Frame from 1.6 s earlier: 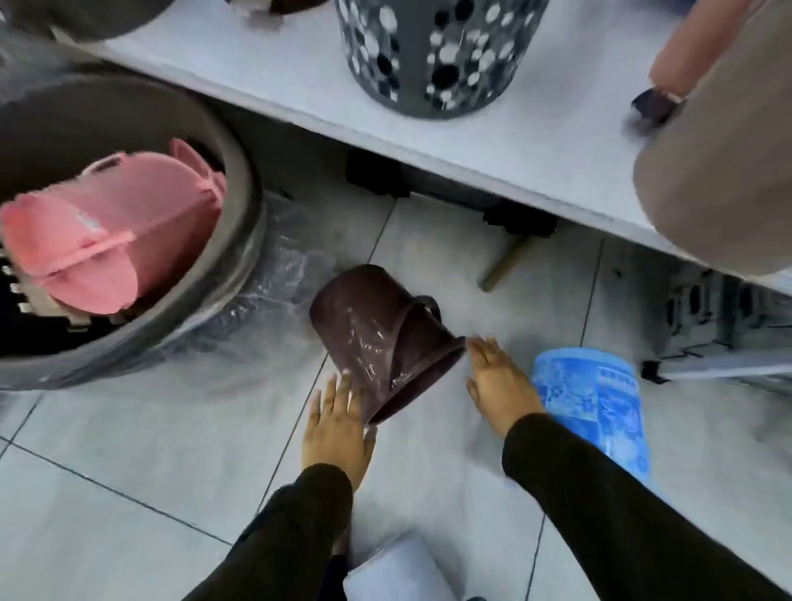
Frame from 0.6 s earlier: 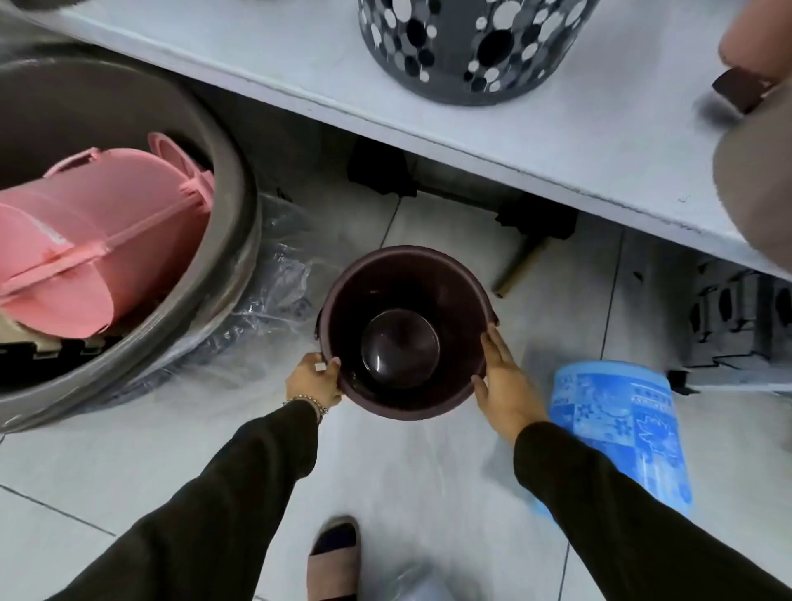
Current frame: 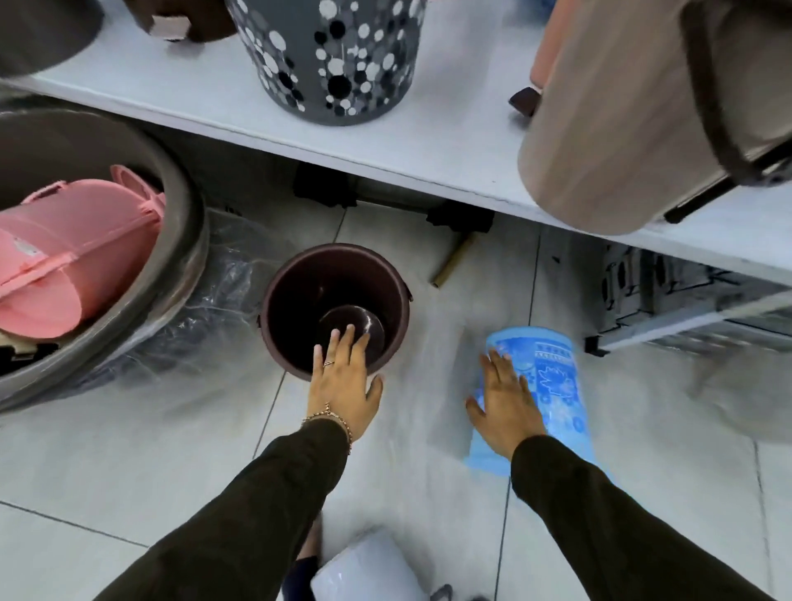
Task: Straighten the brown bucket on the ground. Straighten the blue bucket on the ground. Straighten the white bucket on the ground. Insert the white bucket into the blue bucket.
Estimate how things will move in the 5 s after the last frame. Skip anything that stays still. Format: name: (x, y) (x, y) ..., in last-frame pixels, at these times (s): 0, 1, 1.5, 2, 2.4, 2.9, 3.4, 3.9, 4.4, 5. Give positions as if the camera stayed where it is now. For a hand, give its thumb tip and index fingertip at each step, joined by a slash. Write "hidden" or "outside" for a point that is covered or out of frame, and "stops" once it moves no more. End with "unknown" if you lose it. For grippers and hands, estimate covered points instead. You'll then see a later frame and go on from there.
blue bucket: (537, 399) (575, 411) (586, 375) (594, 378) (594, 378) (594, 378) (594, 378) (594, 378) (592, 378) (605, 404)
small white bucket: (369, 571) (369, 571) (369, 571) (369, 571) (369, 571) (375, 575) (421, 505) (425, 528) stops
left hand: (379, 368)/(364, 328) (546, 389)/(535, 376) (549, 391)/(518, 360) (483, 463)/(472, 412) outside outside (374, 566)/(364, 543) (425, 498)/(402, 463) (570, 417)/(534, 379) (550, 452)/(527, 429)
right hand: (471, 393)/(487, 351) (671, 435)/(687, 401) (666, 439)/(691, 412) (604, 493)/(610, 442) outside/(478, 585) outside (476, 557)/(480, 516) (559, 523)/(583, 500) (636, 438)/(659, 438) (687, 476)/(700, 460)

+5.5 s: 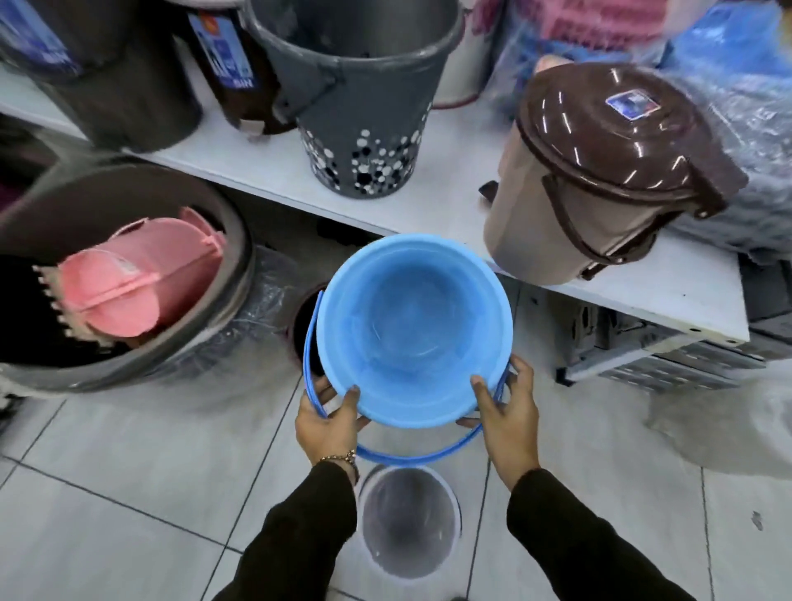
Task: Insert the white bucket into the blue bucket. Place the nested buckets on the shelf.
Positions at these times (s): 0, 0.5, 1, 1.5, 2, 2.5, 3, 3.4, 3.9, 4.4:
dark brown bucket: (303, 330) (303, 330) (303, 330) (303, 330) (303, 330) (303, 330) hidden hidden hidden (309, 447)
blue bucket: (415, 330) (344, 316) (342, 336) (342, 336) (342, 336) (342, 336) (342, 336) (342, 336) (343, 343) (312, 379)
small white bucket: (408, 520) (408, 520) (408, 520) (408, 520) (414, 506) (452, 409) (345, 327) (348, 346) (350, 354) (326, 382)
left hand: (352, 386)/(330, 374) (301, 345)/(289, 342) (300, 372)/(261, 354) (345, 468)/(312, 445) (373, 530)/(367, 499) (394, 446)/(382, 404) (285, 346)/(278, 315) (298, 350)/(285, 322) (301, 355)/(281, 344) (261, 385)/(255, 373)
right hand: (470, 377)/(495, 351) (379, 346)/(401, 328) (388, 368)/(409, 366) (443, 496)/(462, 493) (449, 544)/(449, 539) (518, 430)/(522, 417) (385, 334)/(395, 325) (373, 355)/(385, 340) (363, 369)/(387, 363) (339, 415)/(364, 406)

